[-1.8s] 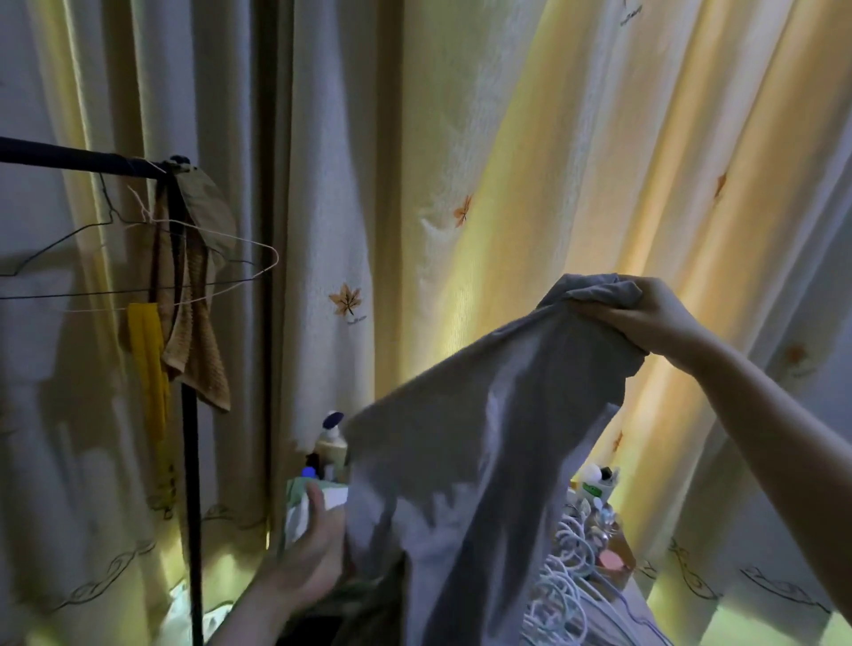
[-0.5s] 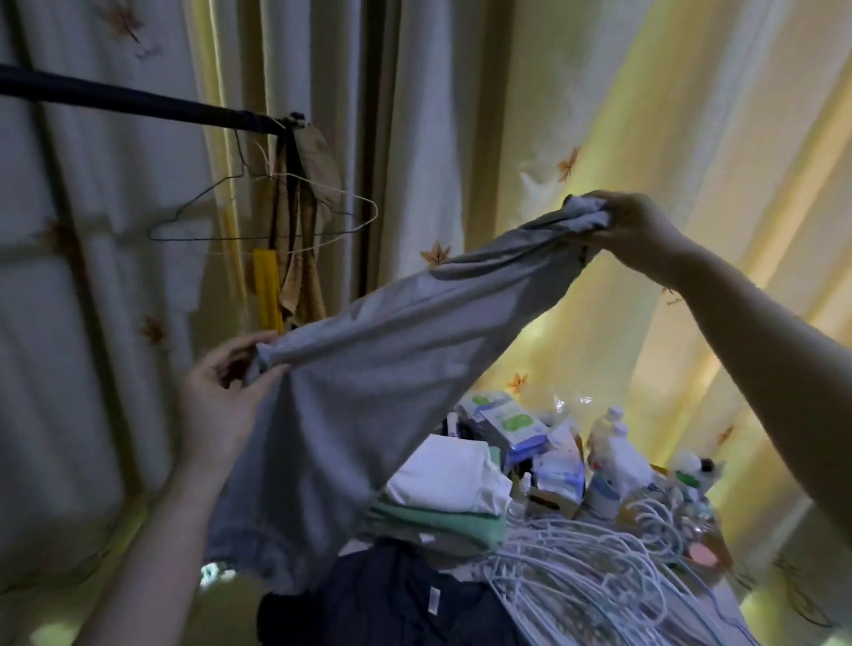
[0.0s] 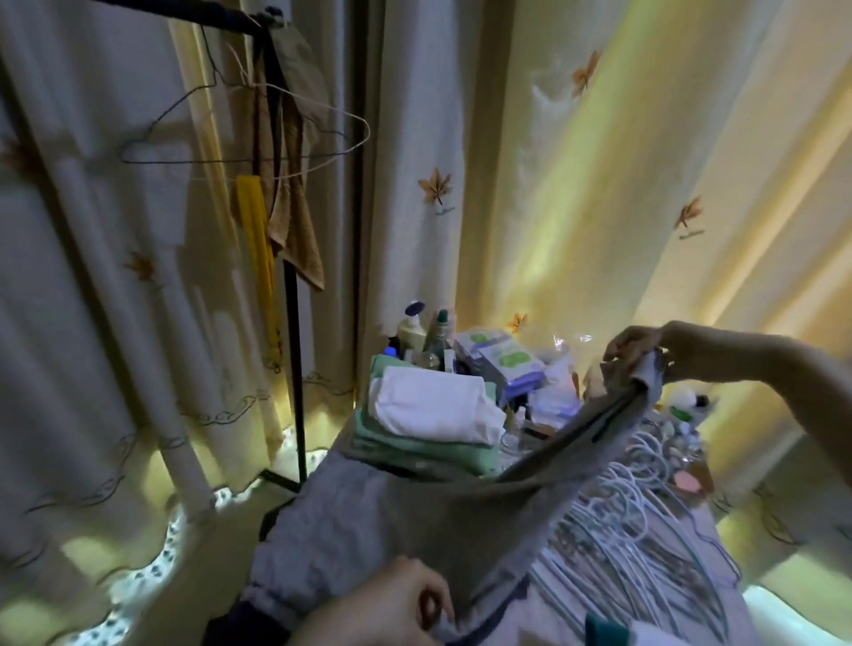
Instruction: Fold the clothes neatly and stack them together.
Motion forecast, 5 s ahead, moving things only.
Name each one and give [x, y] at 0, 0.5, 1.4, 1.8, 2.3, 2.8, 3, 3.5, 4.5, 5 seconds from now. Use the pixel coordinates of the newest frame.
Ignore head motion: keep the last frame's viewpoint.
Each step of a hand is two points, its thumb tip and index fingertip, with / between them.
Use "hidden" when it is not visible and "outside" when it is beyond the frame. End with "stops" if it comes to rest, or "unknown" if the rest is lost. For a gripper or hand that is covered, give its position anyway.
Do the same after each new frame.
gray shirt: [446, 526] [428, 589] [422, 620] [376, 585] [352, 583] [376, 589] [399, 609] [401, 592] [374, 614] [403, 593]
dark navy collared shirt: [246, 619] [246, 619] [246, 619] [246, 619] [246, 619] [246, 619] [246, 619] [378, 487] [396, 448] [382, 327]
left hand: [448, 636]/[454, 627] [420, 630]/[425, 629] [382, 581]/[403, 557] [393, 485]/[412, 511] [357, 524]/[353, 510] [336, 538]/[372, 446] [352, 554]/[366, 534] [361, 563]/[362, 539] [315, 580]/[331, 569] [347, 570]/[354, 559]
right hand: [646, 381]/[617, 370] [520, 477]/[486, 468] outside [416, 563]/[440, 520] [385, 582]/[397, 600] [406, 557]/[385, 541] [431, 544]/[421, 531] [491, 543]/[502, 547] [466, 459]/[478, 479] [591, 234]/[582, 253]

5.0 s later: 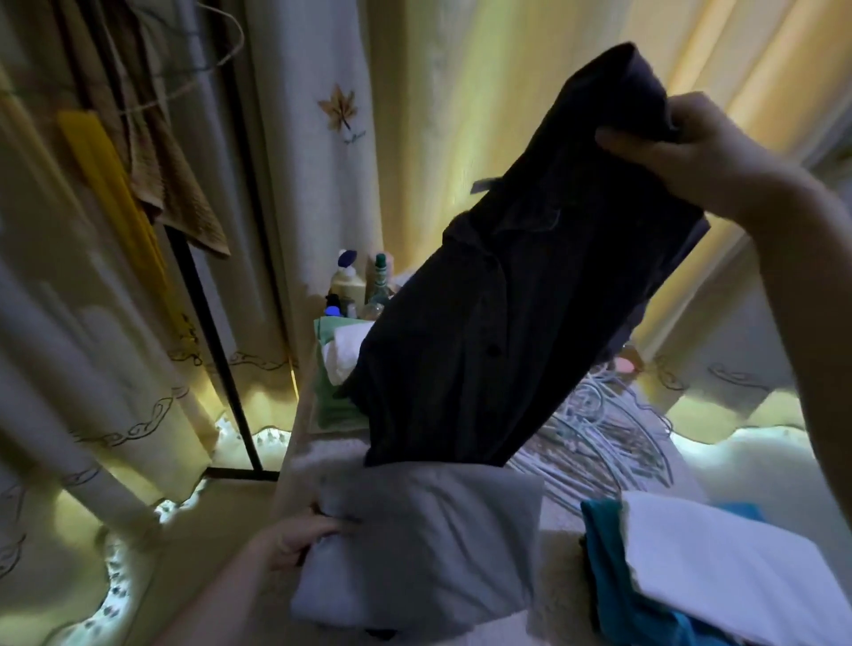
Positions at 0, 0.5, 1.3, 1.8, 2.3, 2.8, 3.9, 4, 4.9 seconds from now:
gray shirt: [426, 546] [419, 583] stops
dark navy collared shirt: [513, 293] [556, 344] [663, 200] [606, 193] [526, 241] [531, 226] [673, 120] [618, 148] [542, 253]
left hand: [366, 547]/[365, 533] [377, 418]/[366, 388] [548, 91]/[553, 67] outside outside outside [471, 97]/[467, 105] [426, 45]/[447, 11] [431, 207]/[406, 189]
right hand: [598, 137]/[585, 163] [583, 191]/[577, 214] outside outside outside [655, 6]/outside outside outside outside

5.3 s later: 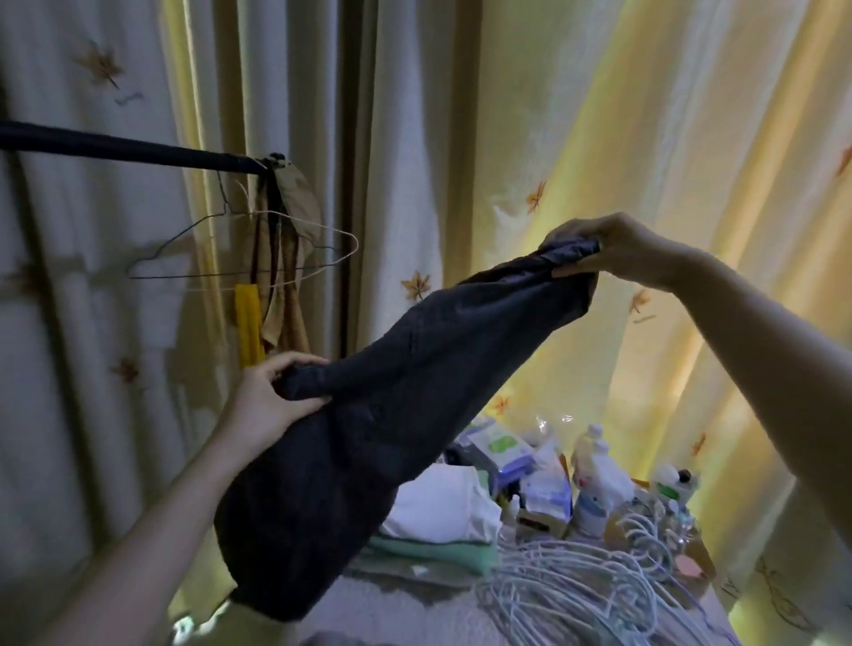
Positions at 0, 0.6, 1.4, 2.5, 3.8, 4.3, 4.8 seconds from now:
dark navy collared shirt: [386, 420] [445, 596] outside [307, 599] [362, 627] outside outside
small folded white garment: [439, 503] [439, 503] [439, 503] [439, 503] [439, 503] [439, 503] [424, 489]
left hand: [329, 405]/[331, 369] outside [310, 582]/[323, 605] [335, 581]/[335, 602] [349, 592]/[356, 574] [351, 630]/[353, 590] [393, 494]/[384, 507]
right hand: [559, 278]/[544, 258] [595, 465]/[577, 462] [357, 604]/[356, 555] [294, 626]/[303, 604] [449, 631]/[431, 606] outside [467, 499]/[474, 522]

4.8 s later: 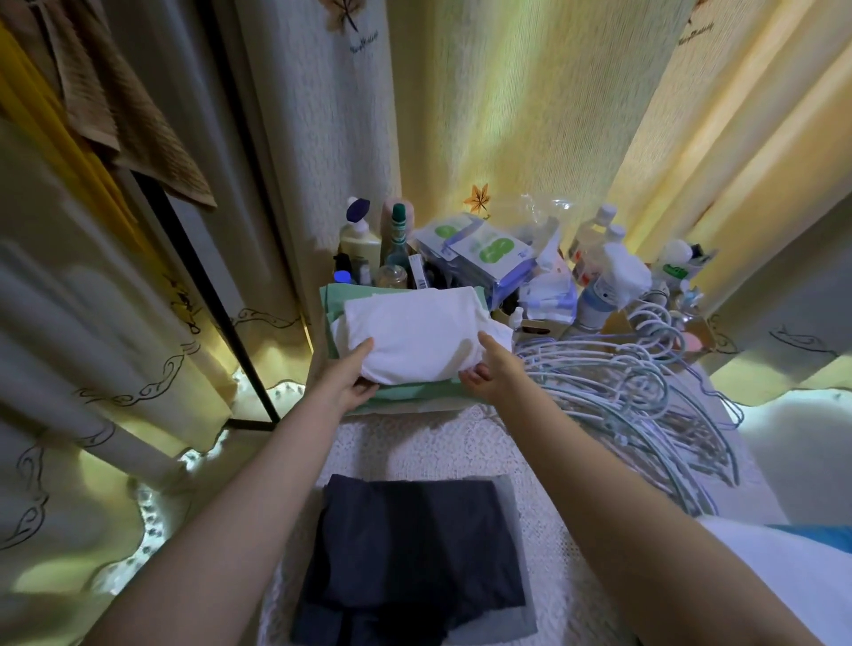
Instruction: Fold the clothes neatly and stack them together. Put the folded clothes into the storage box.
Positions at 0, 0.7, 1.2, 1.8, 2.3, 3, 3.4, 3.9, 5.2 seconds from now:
gray shirt: [506, 621] [506, 621] [506, 621] [496, 494] [494, 642] outside outside hidden hidden
dark navy collared shirt: [413, 553] [413, 553] [413, 553] [378, 641] outside outside hidden hidden outside
small folded white garment: [419, 334] [420, 516] [418, 556] [415, 553] [416, 557] outside hidden hidden outside
left hand: [376, 340]/[367, 353] [367, 546]/[367, 519] [362, 538]/[328, 500] [369, 538]/[341, 503] [367, 544]/[342, 507] outside unknown
right hand: [472, 330]/[478, 349] [488, 516]/[491, 487] [480, 579]/[489, 564] [466, 552]/[494, 510] [469, 555]/[487, 517] outside unknown

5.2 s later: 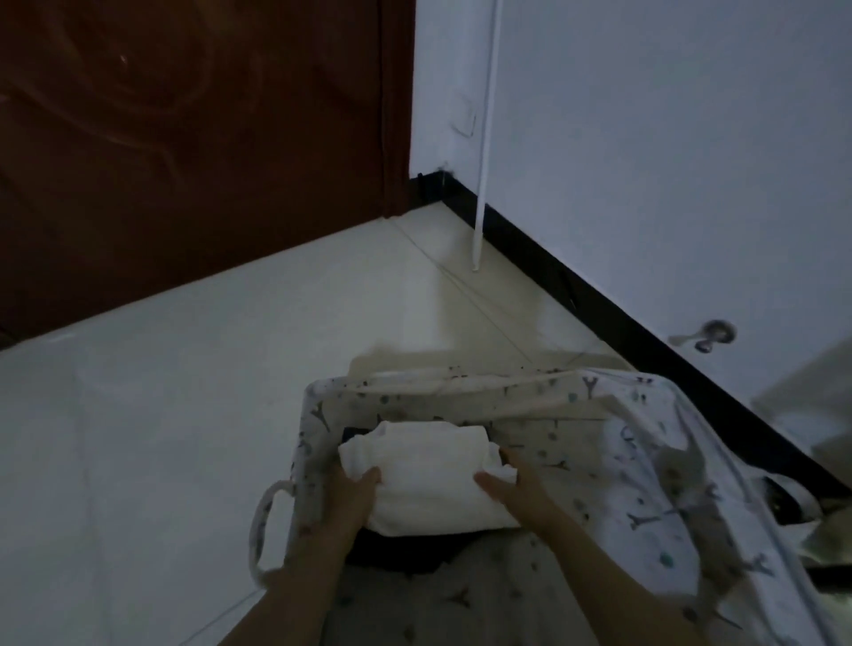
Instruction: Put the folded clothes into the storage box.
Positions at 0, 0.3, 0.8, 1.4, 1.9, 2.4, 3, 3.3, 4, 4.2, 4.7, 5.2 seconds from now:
dark navy collared shirt: [406, 550] [403, 542] [441, 588] stops
small folded white garment: [426, 477] [423, 475] [425, 452] stops
left hand: [372, 470]/[346, 454] [374, 465]/[347, 441] [284, 318]/[364, 317] unknown
right hand: [470, 473]/[494, 449] [466, 471]/[491, 453] outside unknown

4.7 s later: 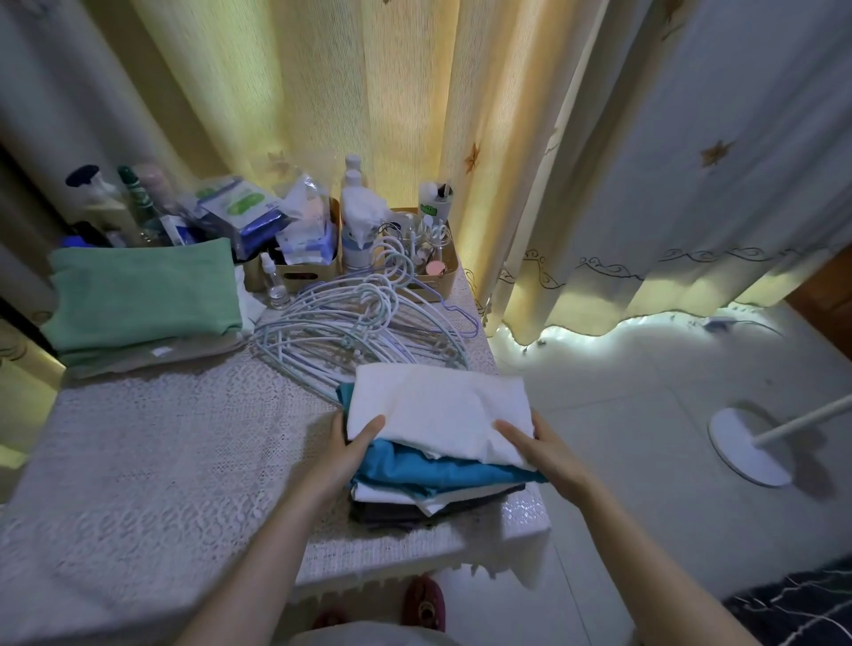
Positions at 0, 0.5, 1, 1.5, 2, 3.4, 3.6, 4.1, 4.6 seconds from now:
stack of folded white and teal clothes: [439, 430] [442, 414] [431, 419] [422, 432] [408, 394] hidden hidden hidden outside
left hand: [383, 415]/[361, 410] [374, 381]/[367, 395] [368, 388]/[349, 397] [362, 411]/[346, 409] [330, 377]/[325, 371] unknown
right hand: [494, 423]/[504, 408] [499, 385]/[497, 390] [487, 397]/[484, 403] [476, 421]/[478, 420] [473, 377]/[470, 374] unknown

